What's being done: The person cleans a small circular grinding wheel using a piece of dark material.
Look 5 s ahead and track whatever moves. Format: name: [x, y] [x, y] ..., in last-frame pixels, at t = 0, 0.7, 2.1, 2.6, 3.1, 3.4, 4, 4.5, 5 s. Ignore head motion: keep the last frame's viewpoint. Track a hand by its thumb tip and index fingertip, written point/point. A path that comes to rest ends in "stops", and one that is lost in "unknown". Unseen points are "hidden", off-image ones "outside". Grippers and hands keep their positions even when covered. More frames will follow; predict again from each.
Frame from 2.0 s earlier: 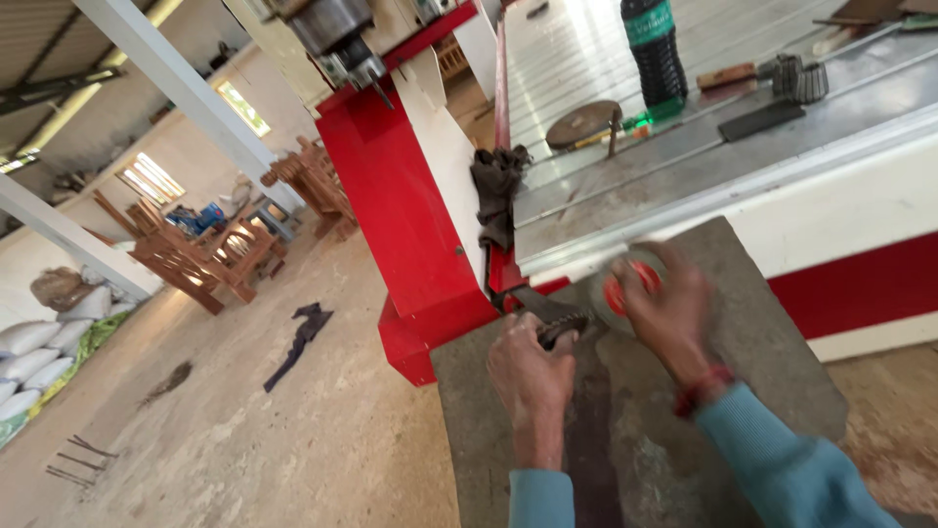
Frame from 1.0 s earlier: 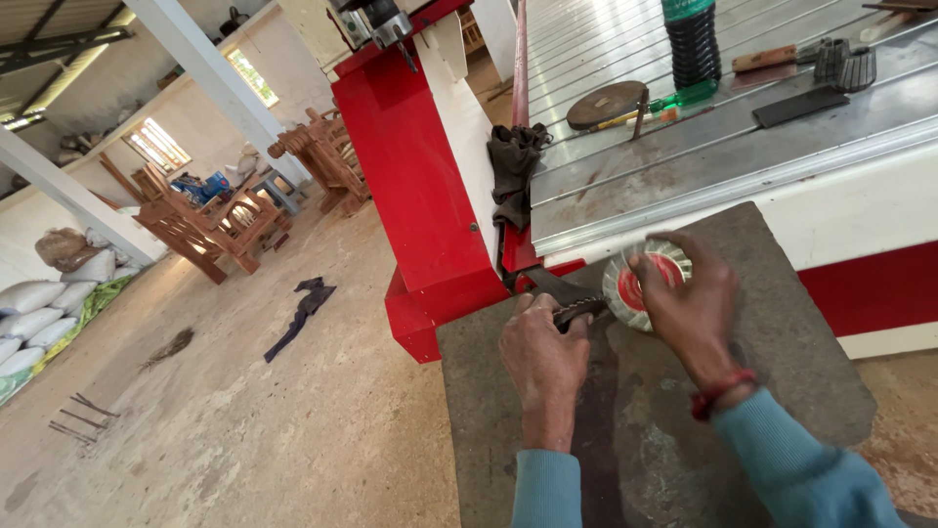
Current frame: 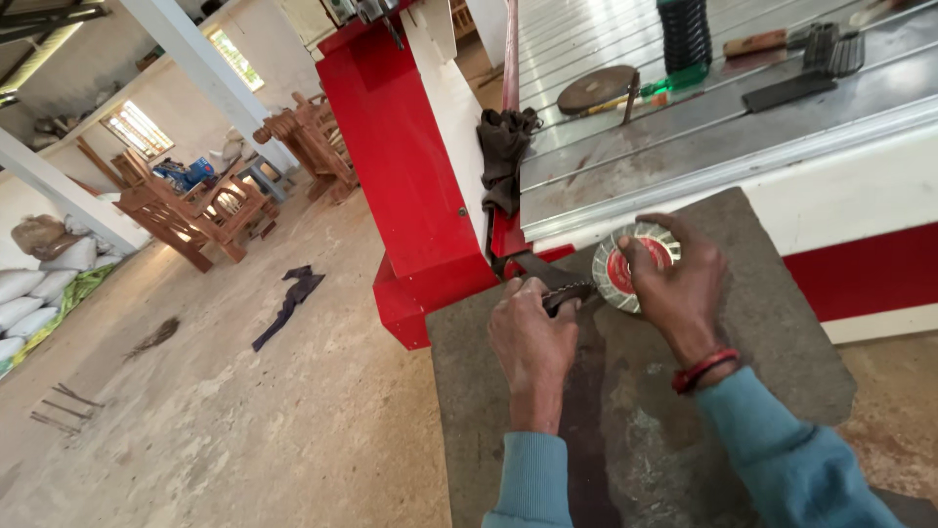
small grinding wheel with red label: [638, 267] [630, 257] [656, 265] [664, 268] [640, 275] [632, 268] [634, 273] [629, 264] [624, 255]
right hand: [628, 241]/[647, 222] [620, 229]/[642, 210] [641, 244]/[661, 221] [649, 243]/[667, 221] [621, 252]/[639, 231] [615, 245]/[636, 223] [618, 250]/[639, 228] [615, 237]/[637, 215] [614, 236]/[637, 217]

